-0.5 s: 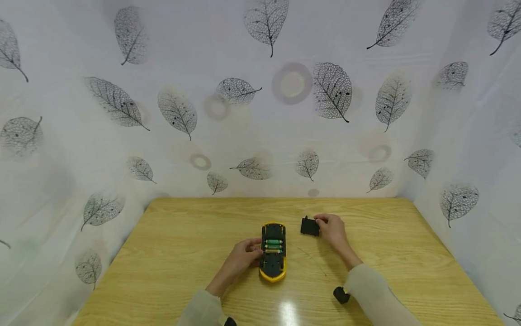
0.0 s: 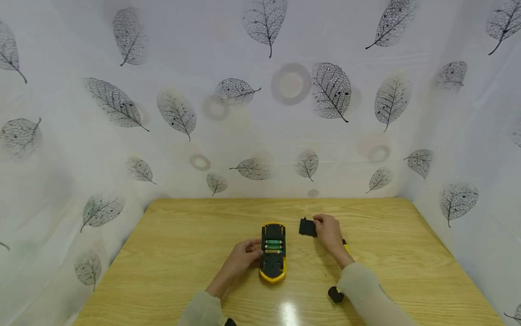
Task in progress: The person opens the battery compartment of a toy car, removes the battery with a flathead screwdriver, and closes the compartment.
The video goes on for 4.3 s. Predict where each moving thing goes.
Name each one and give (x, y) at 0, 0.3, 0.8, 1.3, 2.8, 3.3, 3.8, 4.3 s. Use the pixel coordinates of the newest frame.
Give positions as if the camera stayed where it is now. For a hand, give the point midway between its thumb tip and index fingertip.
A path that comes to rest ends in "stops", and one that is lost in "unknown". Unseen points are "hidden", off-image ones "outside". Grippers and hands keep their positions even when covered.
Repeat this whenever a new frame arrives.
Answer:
right hand: (314, 219) (313, 220) (313, 219) (311, 219) (318, 220) (329, 223) (339, 230) (348, 236)

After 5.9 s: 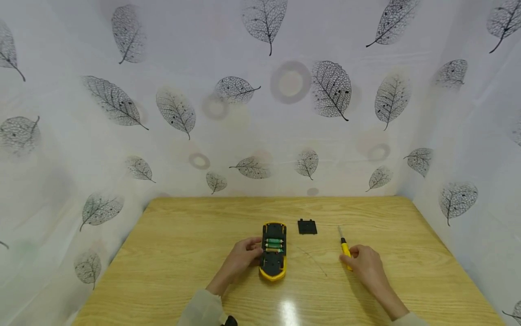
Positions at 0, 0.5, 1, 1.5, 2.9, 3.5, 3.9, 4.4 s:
yellow-handled screwdriver: (345, 248) (345, 247) (345, 246) (333, 240) (305, 235) (300, 233) (298, 231) (292, 229)
right hand: (345, 254) (348, 255) (348, 254) (337, 247) (305, 238) (300, 237) (297, 234) (290, 234)

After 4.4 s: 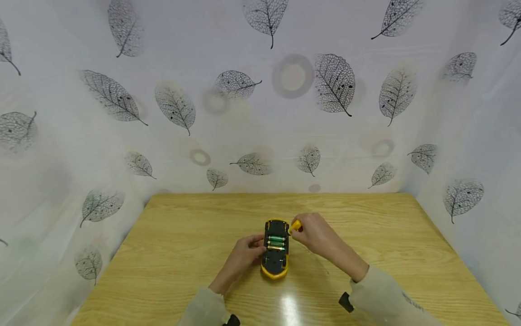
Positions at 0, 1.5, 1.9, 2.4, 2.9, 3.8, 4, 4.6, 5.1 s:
yellow-handled screwdriver: (294, 227) (303, 227) (305, 229) (309, 230) (309, 232) (311, 229) (312, 230) (306, 229) (302, 230)
right hand: (291, 231) (300, 229) (304, 231) (310, 232) (312, 232) (312, 229) (313, 229) (305, 230) (299, 233)

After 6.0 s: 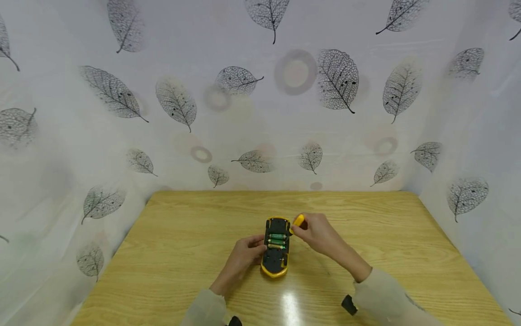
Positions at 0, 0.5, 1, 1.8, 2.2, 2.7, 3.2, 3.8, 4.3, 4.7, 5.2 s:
yellow-handled screwdriver: (296, 225) (300, 225) (304, 228) (309, 232) (309, 232) (308, 230) (303, 228) (295, 227) (303, 227) (308, 232) (309, 234)
right hand: (293, 230) (295, 231) (301, 230) (309, 232) (309, 231) (306, 231) (300, 230) (291, 234) (300, 229) (307, 231) (311, 231)

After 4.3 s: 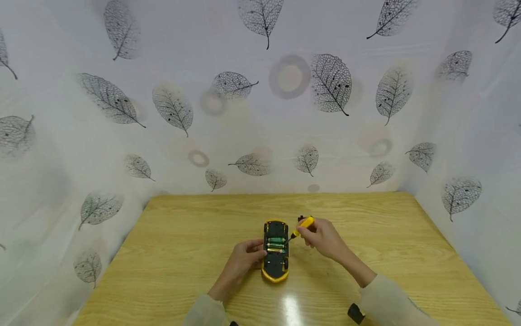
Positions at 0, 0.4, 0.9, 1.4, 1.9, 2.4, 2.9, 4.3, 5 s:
right hand: (297, 232) (305, 233) (308, 233) (310, 233) (306, 232) stops

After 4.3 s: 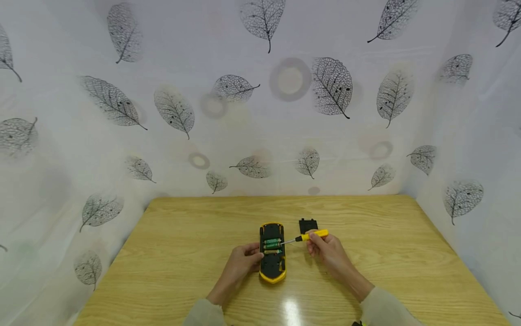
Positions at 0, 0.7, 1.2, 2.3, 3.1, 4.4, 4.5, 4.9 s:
right hand: (308, 235) (307, 234) (307, 234) (311, 234) (295, 240) (290, 242) (293, 240) (301, 239)

